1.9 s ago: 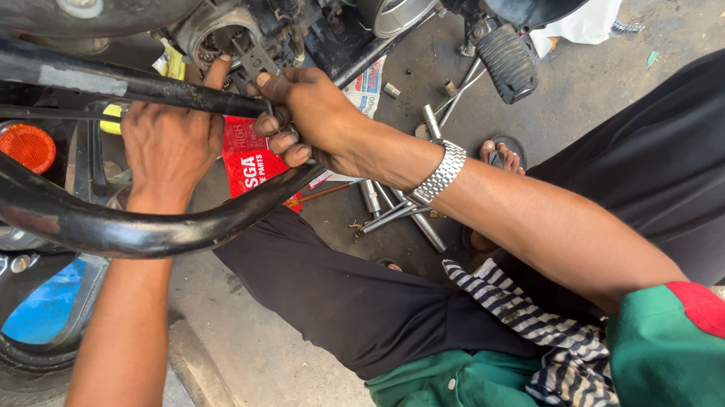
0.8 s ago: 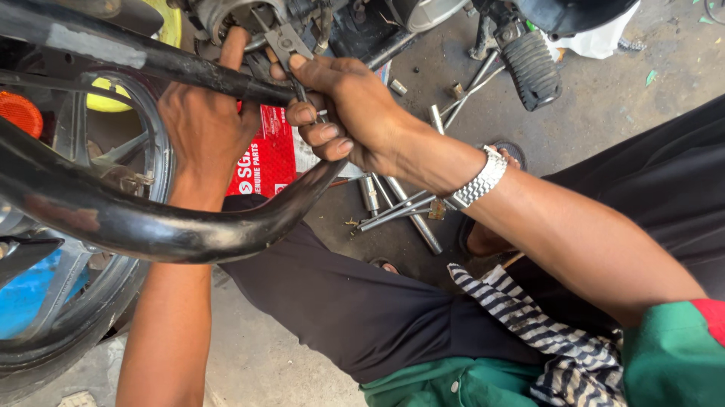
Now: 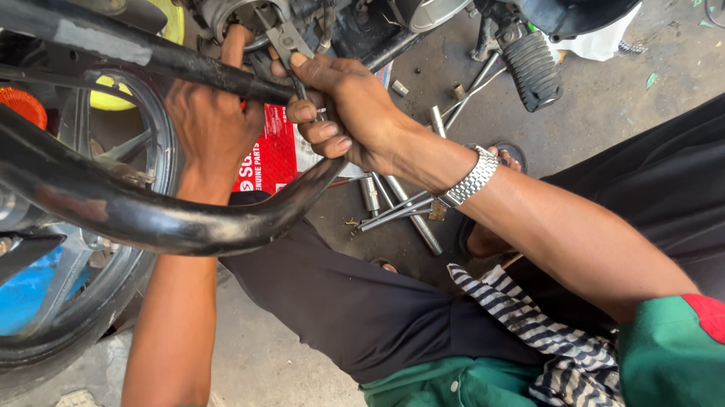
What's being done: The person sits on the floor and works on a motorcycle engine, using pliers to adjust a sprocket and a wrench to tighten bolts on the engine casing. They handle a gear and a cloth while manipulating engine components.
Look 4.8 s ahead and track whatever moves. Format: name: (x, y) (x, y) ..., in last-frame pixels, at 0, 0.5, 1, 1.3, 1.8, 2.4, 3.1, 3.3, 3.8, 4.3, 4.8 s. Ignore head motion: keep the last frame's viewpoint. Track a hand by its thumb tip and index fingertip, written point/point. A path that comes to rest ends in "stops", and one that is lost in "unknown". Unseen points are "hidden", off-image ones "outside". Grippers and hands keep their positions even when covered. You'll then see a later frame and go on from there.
left hand: (244, 84)/(237, 33) (202, 62)/(216, 37) (214, 72)/(219, 34) (180, 61)/(208, 36) (205, 82)/(223, 31) (223, 76)/(164, 27) (243, 48)/outside (242, 48)/outside (240, 48)/outside (246, 47)/outside (251, 47)/outside
right hand: (301, 57)/(277, 76) (293, 58)/(270, 77) (291, 60)/(273, 80) (289, 58)/(270, 81) (290, 60)/(270, 83) (292, 59)/(277, 79) (293, 51)/(281, 77) (293, 51)/(281, 78) (292, 49)/(274, 69) (291, 49)/(284, 79) (293, 50)/(290, 83)

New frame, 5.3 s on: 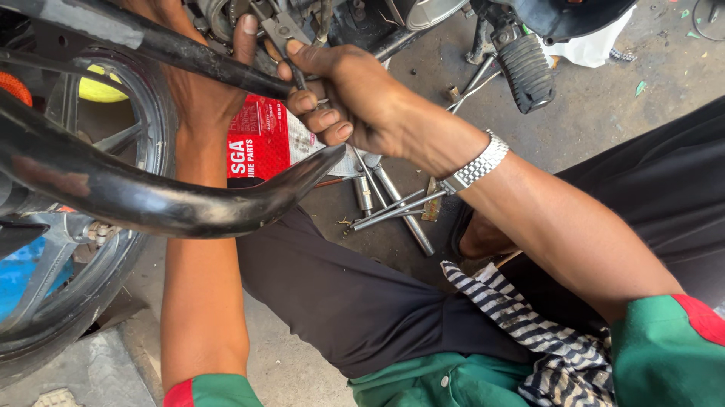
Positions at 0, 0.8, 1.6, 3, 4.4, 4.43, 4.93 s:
left hand: (248, 38)/outside (256, 32)/outside (247, 29)/outside (231, 24)/outside (247, 20)/outside (246, 18)/outside unknown
right hand: (293, 40)/(288, 78) (290, 42)/(286, 82) (293, 43)/(292, 84) (296, 49)/(297, 92) stops

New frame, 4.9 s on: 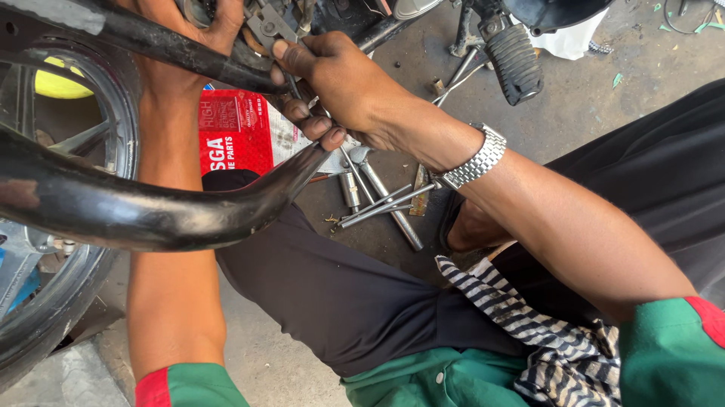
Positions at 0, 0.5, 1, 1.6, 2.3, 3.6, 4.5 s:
right hand: (275, 40)/(283, 86) (275, 41)/(285, 84) (275, 34)/(278, 77) (276, 32)/(275, 77) (271, 31)/(273, 78) (291, 46)/(281, 66) (276, 49)/(289, 73)

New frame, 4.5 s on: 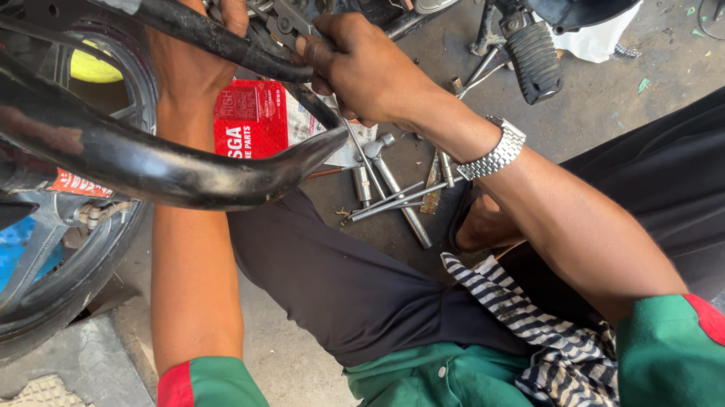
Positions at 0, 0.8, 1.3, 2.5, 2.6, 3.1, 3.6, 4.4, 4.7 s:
metal pliers: (294, 25) (304, 29) (303, 27) (275, 4) (272, 3) (318, 26) (305, 35) (317, 20) (309, 31)
left hand: outside (250, 11)/(224, 9) unknown
right hand: (298, 38)/(309, 62) (316, 40)/(317, 32) (311, 32)/(302, 36) (292, 18)/(314, 19) (282, 16)/(304, 15) (339, 22)/(324, 58) (330, 32)/(315, 61) (336, 10)/(334, 45) (332, 22)/(326, 57)

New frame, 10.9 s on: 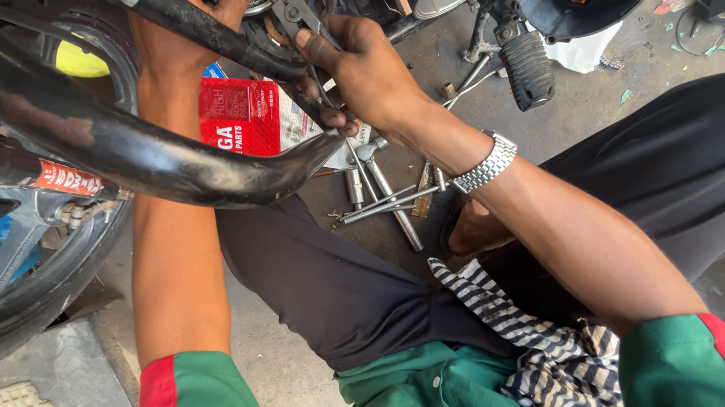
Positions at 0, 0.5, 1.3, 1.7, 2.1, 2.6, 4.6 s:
metal pliers: (297, 21) (291, 20) (290, 22) (290, 21) (291, 21) (289, 25) (311, 35)
right hand: (297, 34)/(300, 59) (291, 29)/(297, 57) (292, 34)/(291, 52) (287, 32)/(290, 56) (289, 35)/(298, 60) (289, 37)/(293, 67) (313, 35)/(305, 59)

